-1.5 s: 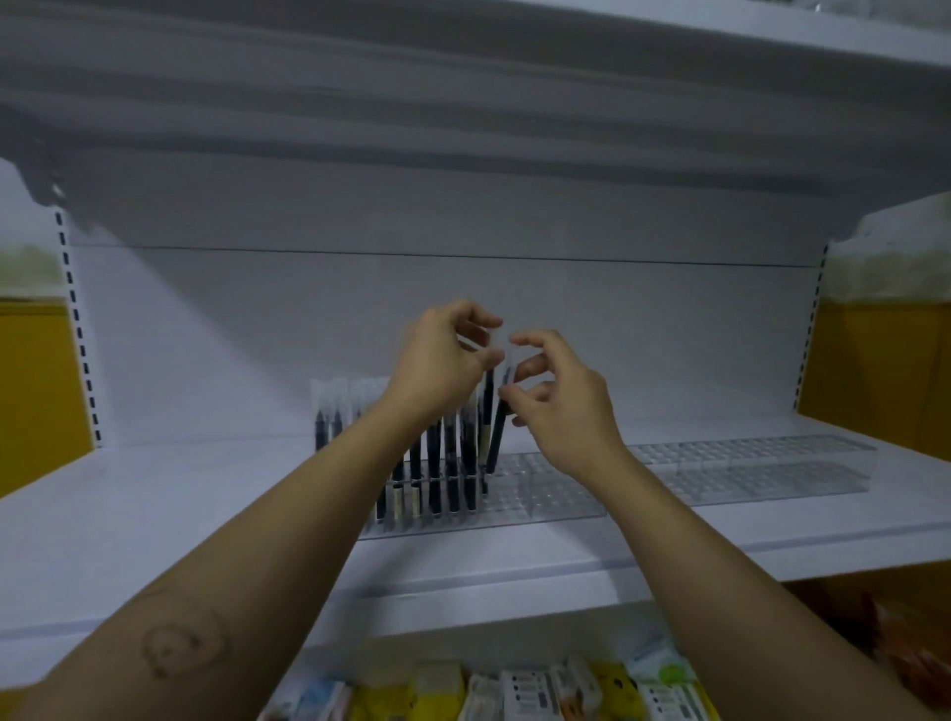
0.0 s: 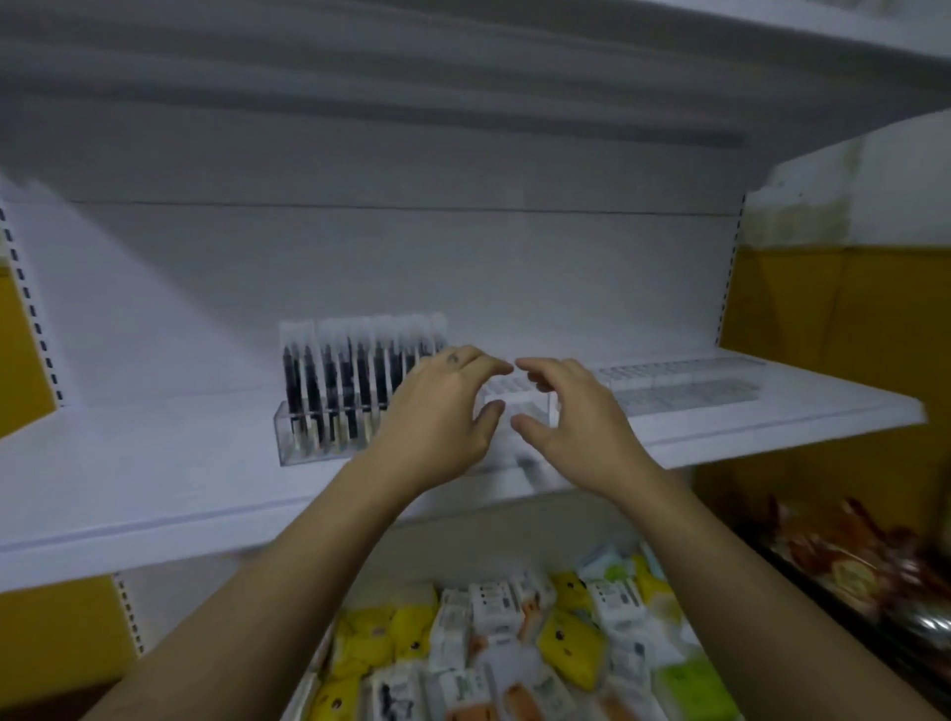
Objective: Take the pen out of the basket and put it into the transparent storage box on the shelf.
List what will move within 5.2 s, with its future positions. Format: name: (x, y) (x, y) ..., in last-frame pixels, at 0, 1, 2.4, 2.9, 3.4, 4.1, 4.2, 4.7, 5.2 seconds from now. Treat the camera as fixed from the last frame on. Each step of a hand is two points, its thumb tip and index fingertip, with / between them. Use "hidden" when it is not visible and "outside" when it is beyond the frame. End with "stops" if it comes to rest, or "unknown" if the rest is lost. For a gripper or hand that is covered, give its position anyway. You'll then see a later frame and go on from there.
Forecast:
black pen with clear cap: hidden hidden hidden hidden outside (556, 528) (556, 491) (503, 332) (464, 273)
black pen with clear cap: hidden hidden hidden hidden outside (591, 558) (585, 510) (543, 365) (492, 309)
left hand: (503, 399)/(510, 362) outside outside outside outside (599, 543)/(599, 566) (591, 493)/(599, 520) (512, 320)/(508, 284) (473, 262)/(478, 219)
right hand: (512, 412)/(516, 355) outside outside outside outside (608, 590)/(608, 598) (594, 538)/(604, 551) (538, 370)/(555, 285) (489, 275)/(493, 236)

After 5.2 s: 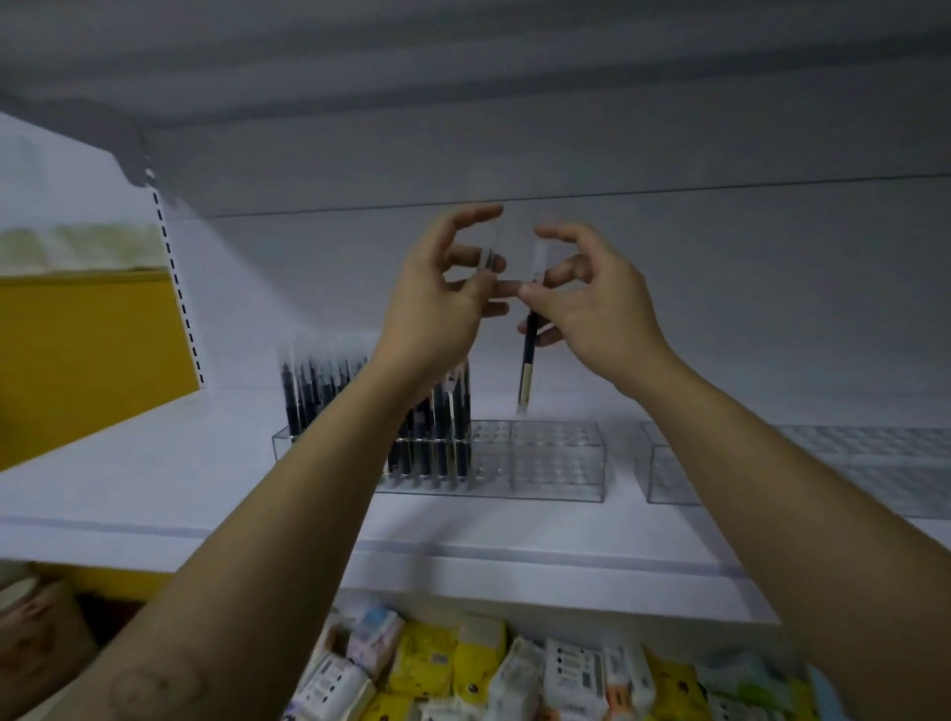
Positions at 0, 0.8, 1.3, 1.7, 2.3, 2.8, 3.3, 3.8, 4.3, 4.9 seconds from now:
black pen with clear cap: (481, 282) (486, 371) (486, 382) (485, 399) stops
black pen with clear cap: (530, 330) (508, 381) (508, 384) (509, 386) (500, 398) stops
left hand: (490, 269)/(495, 209) (513, 333)/(496, 282) (510, 349)/(489, 302) (499, 335)/(488, 335) (487, 360)/(480, 301) outside/(512, 656) outside outside outside outside
right hand: (523, 285)/(534, 230) (498, 355)/(502, 303) (503, 348)/(504, 301) (515, 334)/(507, 301) (511, 379)/(511, 312) (564, 716)/(556, 616) outside outside outside outside

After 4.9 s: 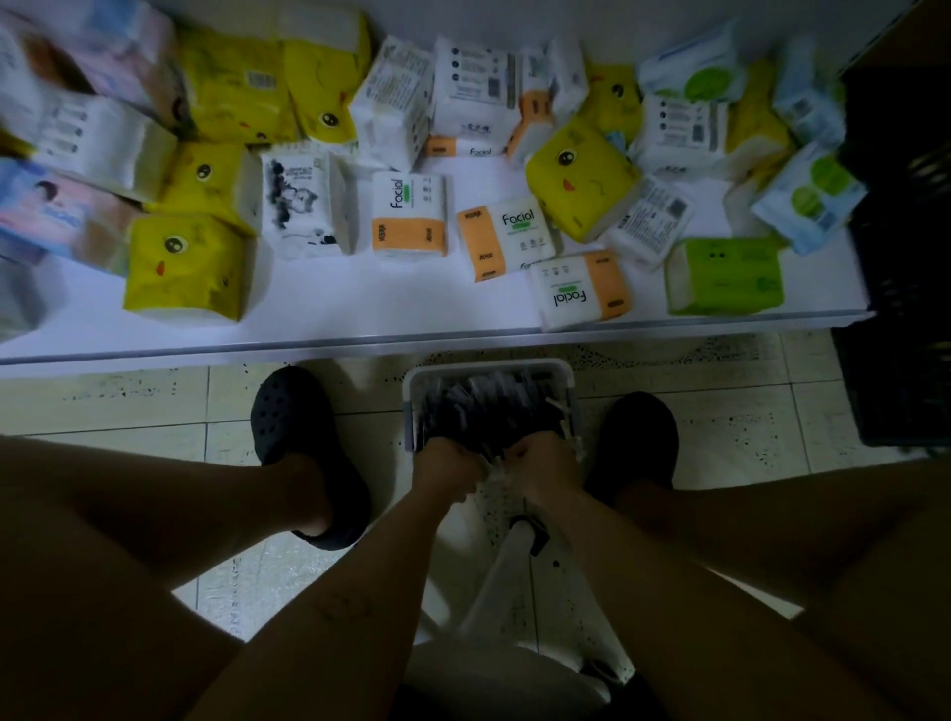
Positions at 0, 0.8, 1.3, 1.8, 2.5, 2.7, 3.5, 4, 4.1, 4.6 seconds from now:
black pen with clear cap: hidden (465, 369) outside hidden hidden hidden hidden hidden hidden hidden
black pen with clear cap: hidden (524, 367) (649, 3) hidden hidden hidden hidden hidden hidden hidden
left hand: (480, 472)/(477, 472) (456, 395)/(486, 417) (333, 25)/(481, 51) unknown
right hand: (512, 461)/(507, 478) (527, 396)/(506, 406) (641, 128)/(581, 34) unknown

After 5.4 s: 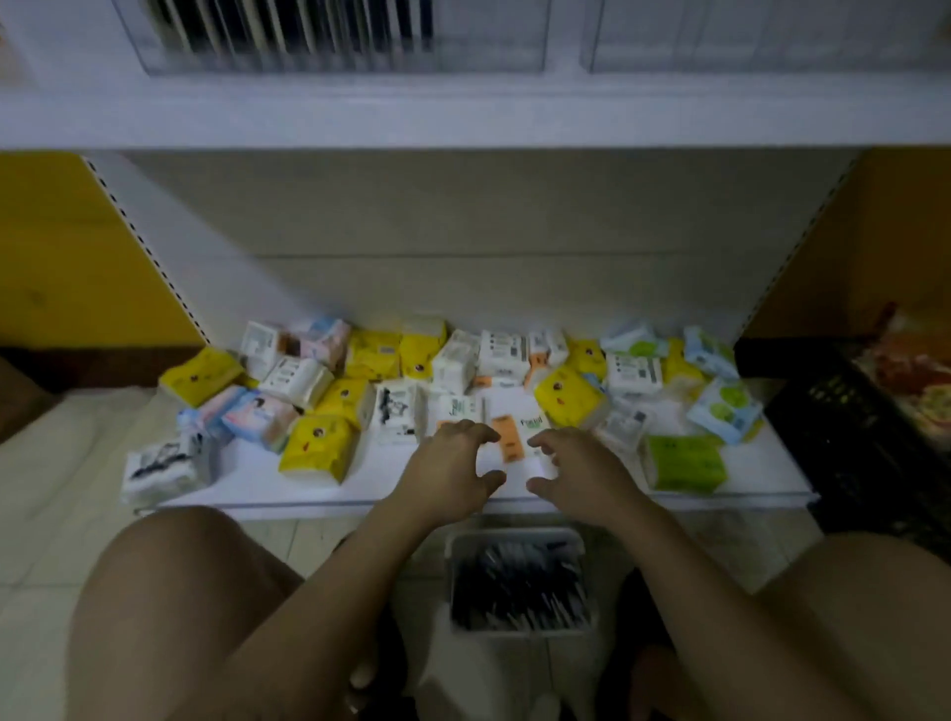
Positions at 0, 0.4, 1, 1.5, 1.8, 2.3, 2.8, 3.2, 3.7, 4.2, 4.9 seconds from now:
black pen with clear cap: hidden hidden hidden hidden hidden (492, 592) (502, 524) (474, 394) (437, 95) outside outside
black pen with clear cap: hidden hidden hidden hidden hidden (560, 574) (552, 507) (513, 403) (491, 109) outside outside
left hand: (508, 469)/(499, 428) (512, 574)/(504, 565) (487, 614)/(482, 607) (485, 623)/(470, 610) (483, 632)/(473, 627) (496, 627)/(492, 591) (485, 538)/(503, 555) (464, 408)/(484, 403) (426, 90)/(434, 87) outside outside
right hand: (522, 481)/(527, 438) (548, 590)/(555, 573) (530, 606)/(536, 615) (526, 624)/(520, 625) (534, 615)/(530, 632) (545, 578)/(546, 586) (558, 530)/(557, 553) (513, 430)/(491, 434) (483, 123)/(446, 114) outside outside

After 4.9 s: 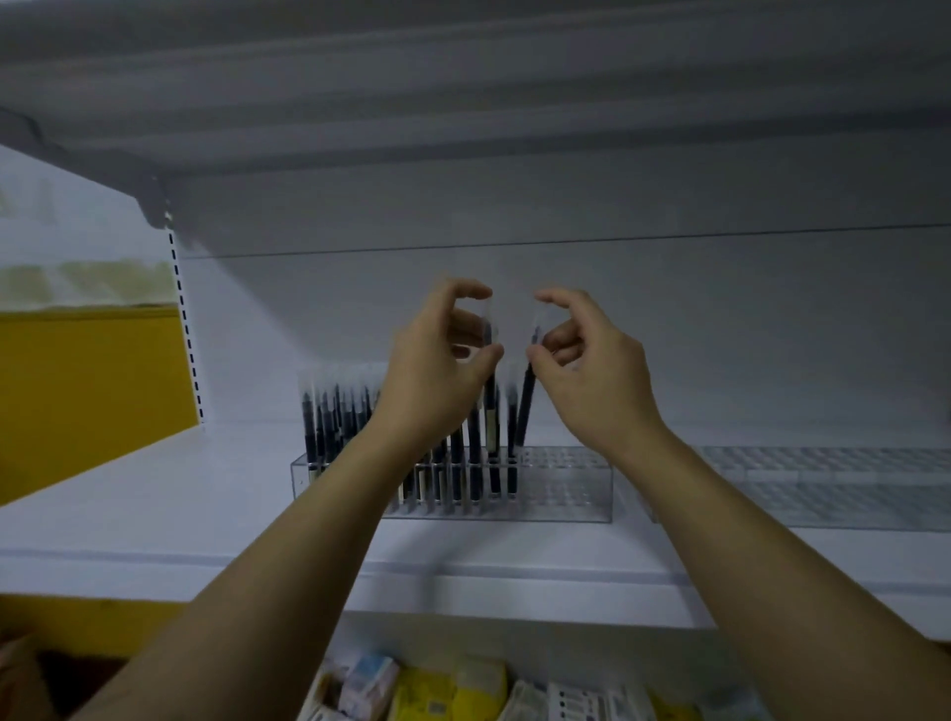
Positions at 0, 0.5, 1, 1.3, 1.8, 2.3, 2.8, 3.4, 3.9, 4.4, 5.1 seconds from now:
black pen with clear cap: (490, 379) (492, 440) stops
black pen with clear cap: (529, 379) (511, 425) (508, 435) (514, 446) stops
left hand: (503, 343)/(491, 294) (504, 401)/(495, 361) (493, 379)/(485, 363) (490, 399)/(487, 352) (561, 682)/(558, 634) outside outside outside outside outside outside
right hand: (532, 339)/(535, 290) (503, 378)/(496, 326) (501, 406)/(490, 350) (507, 434)/(530, 339) (602, 681)/(599, 588) outside outside outside outside outside outside

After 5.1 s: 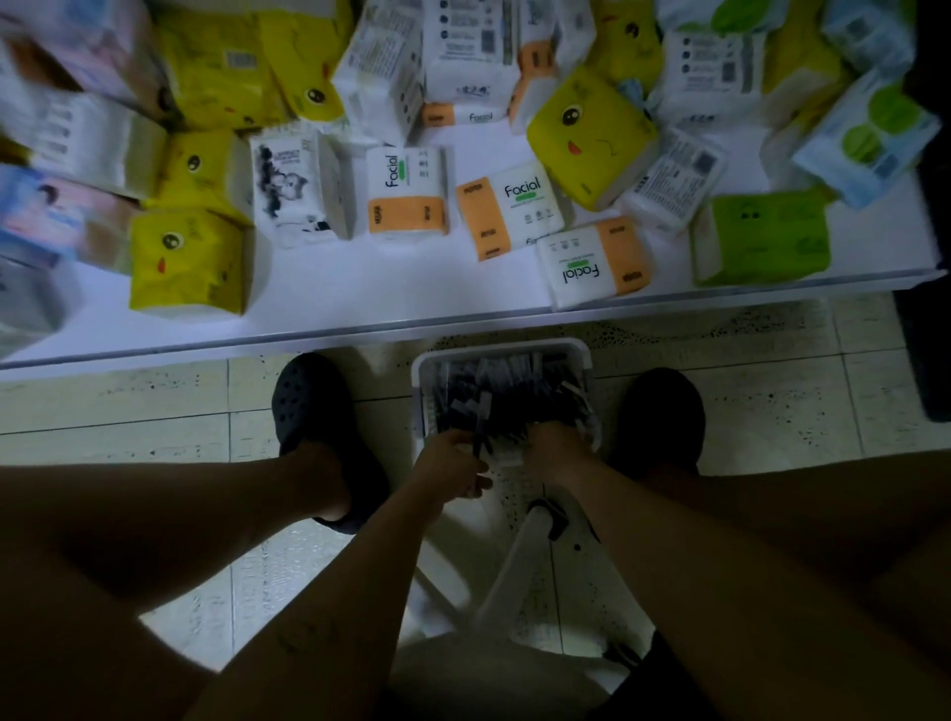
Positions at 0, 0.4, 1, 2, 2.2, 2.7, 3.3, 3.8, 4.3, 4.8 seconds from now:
black pen with clear cap: (480, 427) (488, 392) (493, 358) hidden hidden hidden hidden hidden hidden hidden
left hand: (476, 467)/(476, 440) (482, 412)/(490, 417) (486, 372)/(509, 377) unknown
right hand: (520, 448)/(525, 447) (523, 435)/(546, 434) (515, 402)/(517, 440) unknown

